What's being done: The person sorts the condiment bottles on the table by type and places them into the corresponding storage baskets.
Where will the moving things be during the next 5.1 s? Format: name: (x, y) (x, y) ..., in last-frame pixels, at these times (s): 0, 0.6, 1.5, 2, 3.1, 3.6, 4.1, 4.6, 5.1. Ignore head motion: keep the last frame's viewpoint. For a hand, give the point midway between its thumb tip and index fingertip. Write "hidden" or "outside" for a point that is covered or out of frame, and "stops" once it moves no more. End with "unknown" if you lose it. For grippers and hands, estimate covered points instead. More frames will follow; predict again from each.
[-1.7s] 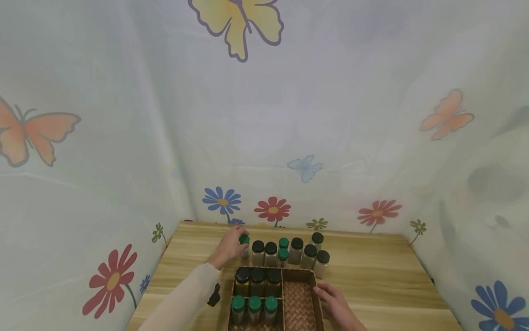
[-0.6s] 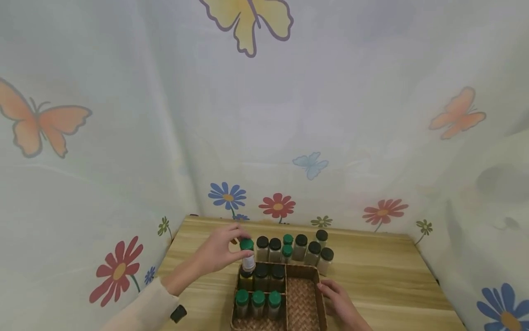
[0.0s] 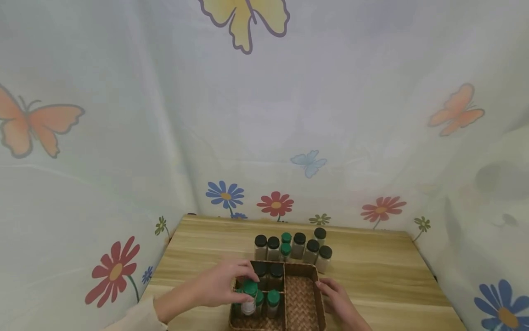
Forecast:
small green-capped spice bottle: (249, 298) (239, 316) (237, 319) (236, 317) stops
left hand: (252, 287) (241, 310) (237, 315) (236, 314) (259, 241) stops

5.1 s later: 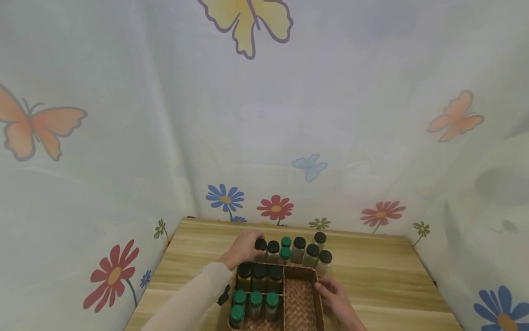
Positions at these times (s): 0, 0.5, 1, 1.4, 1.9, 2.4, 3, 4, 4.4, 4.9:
black-capped glass spice jar: (260, 250) (255, 245) (263, 235) (285, 252) (294, 268) (293, 278) stops
left hand: (261, 244) (255, 238) (264, 228) (285, 242) (294, 259) (293, 269) (292, 270) (283, 244) (275, 241) (273, 245)

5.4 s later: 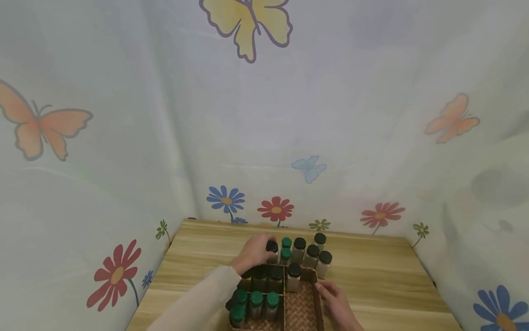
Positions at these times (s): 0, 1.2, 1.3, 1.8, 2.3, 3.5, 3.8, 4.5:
black-capped glass spice jar: (272, 252) (305, 255) (308, 259) (309, 268) (306, 276) stops
left hand: (271, 244) (303, 246) (305, 249) (307, 259) (305, 266) (300, 258) (289, 246) (285, 252)

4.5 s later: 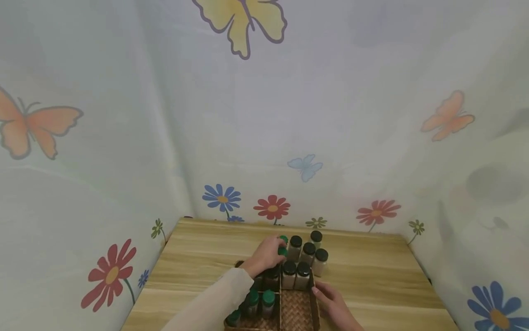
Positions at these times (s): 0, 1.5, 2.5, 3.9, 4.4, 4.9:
small green-capped spice bottle: (282, 255) (271, 242) (258, 303) (247, 318) stops
left hand: (281, 250) (269, 236) (259, 294) (247, 317) (260, 291) (276, 253)

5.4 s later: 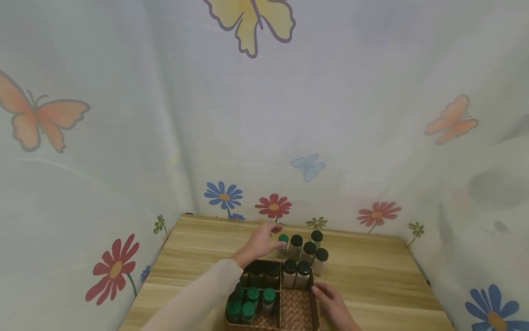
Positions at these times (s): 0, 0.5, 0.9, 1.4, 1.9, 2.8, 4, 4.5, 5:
small green-capped spice bottle: (283, 245) (283, 245) (283, 244) (283, 244) (283, 246) (274, 239) (274, 277) (270, 303) (269, 311)
left hand: (279, 234) (282, 234) (283, 236) (283, 236) (281, 241) (274, 231) (275, 267) (271, 291) (268, 304)

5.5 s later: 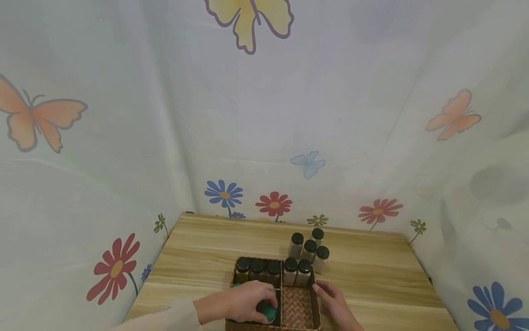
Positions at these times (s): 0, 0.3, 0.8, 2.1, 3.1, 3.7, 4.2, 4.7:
left hand: (268, 312) (267, 314) (266, 314) (291, 261) (294, 235) (296, 237) (295, 238) (294, 242)

